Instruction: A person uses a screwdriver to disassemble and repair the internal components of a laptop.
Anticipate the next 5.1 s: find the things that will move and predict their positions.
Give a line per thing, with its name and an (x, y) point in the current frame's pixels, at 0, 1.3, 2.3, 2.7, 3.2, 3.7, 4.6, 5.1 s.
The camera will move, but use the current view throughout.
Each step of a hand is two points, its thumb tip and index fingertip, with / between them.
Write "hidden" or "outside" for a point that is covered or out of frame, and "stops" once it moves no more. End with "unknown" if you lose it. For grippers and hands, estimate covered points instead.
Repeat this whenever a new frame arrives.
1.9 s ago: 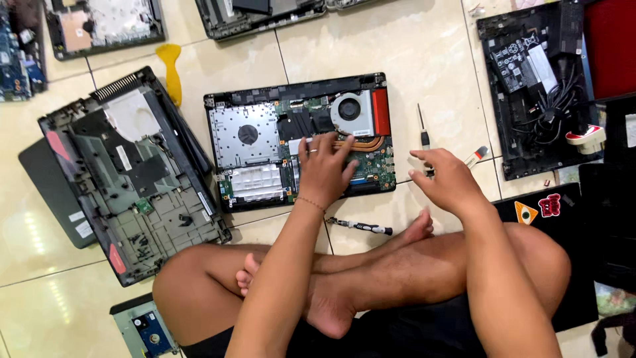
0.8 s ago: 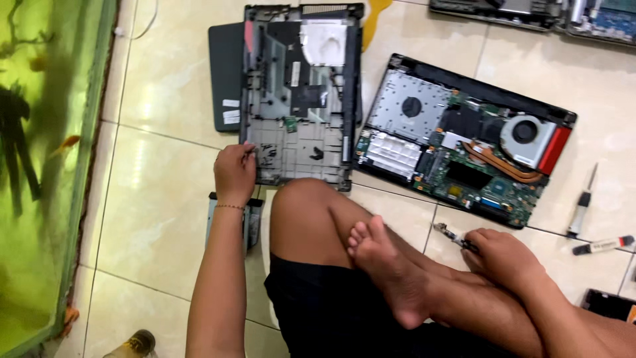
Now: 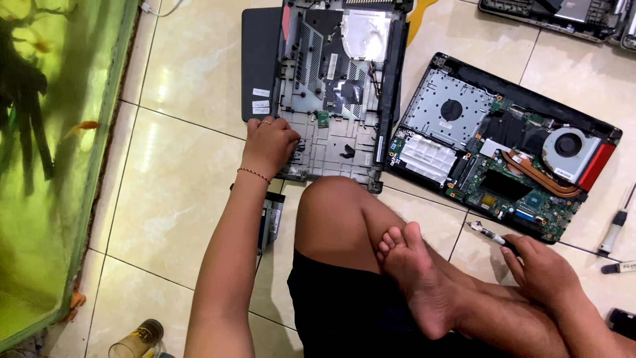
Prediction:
black and white screwdriver: (499, 240) outside outside outside outside outside outside outside
left hand: (295, 138)/(299, 140) (545, 198)/(543, 190) (547, 215)/(555, 189) (537, 218)/(547, 170) (562, 203)/(569, 158) (569, 199)/(582, 147) stops
right hand: (504, 253)/(506, 239) outside outside outside outside outside outside outside

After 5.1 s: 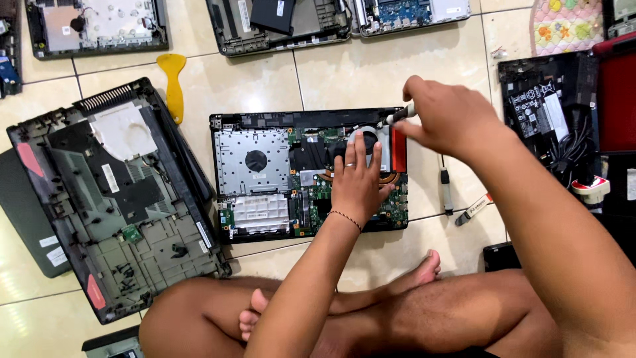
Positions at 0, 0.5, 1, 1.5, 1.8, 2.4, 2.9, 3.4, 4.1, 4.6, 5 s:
right hand: (399, 121)/(416, 106) (398, 112)/(417, 105) (396, 111)/(412, 102) (395, 109)/(412, 99) (391, 110)/(411, 105) (395, 111)/(411, 100) (396, 103)/(414, 100) (397, 106)/(417, 101) (392, 115)/(412, 99) (393, 108)/(412, 98) (396, 109)/(414, 101)

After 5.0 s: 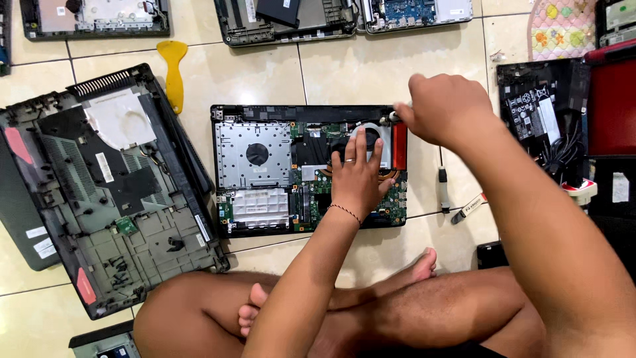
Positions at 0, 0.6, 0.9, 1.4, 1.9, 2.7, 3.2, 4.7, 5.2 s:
black and white screwdriver: (399, 113) (401, 112) (456, 98) (442, 104) stops
open laptop with fan and red heatsink: (310, 170) (310, 170) (310, 170) (310, 170) (310, 170) (310, 170) (310, 170) (336, 170) (339, 174)
left hand: (392, 183)/(378, 142) (392, 187)/(378, 143) (395, 192)/(379, 149) (389, 186)/(380, 149) (384, 184)/(377, 151) (380, 184)/(374, 148) (378, 187)/(374, 149) (267, 186)/(231, 163) (271, 178)/(234, 151)
right hand: (402, 106)/(419, 99) (400, 117)/(413, 109) (453, 110)/(460, 107) (430, 117)/(433, 113) (404, 121)/(403, 121) (402, 116)/(404, 119) (403, 118)/(404, 120) (411, 177)/(422, 161) (411, 178)/(424, 164)

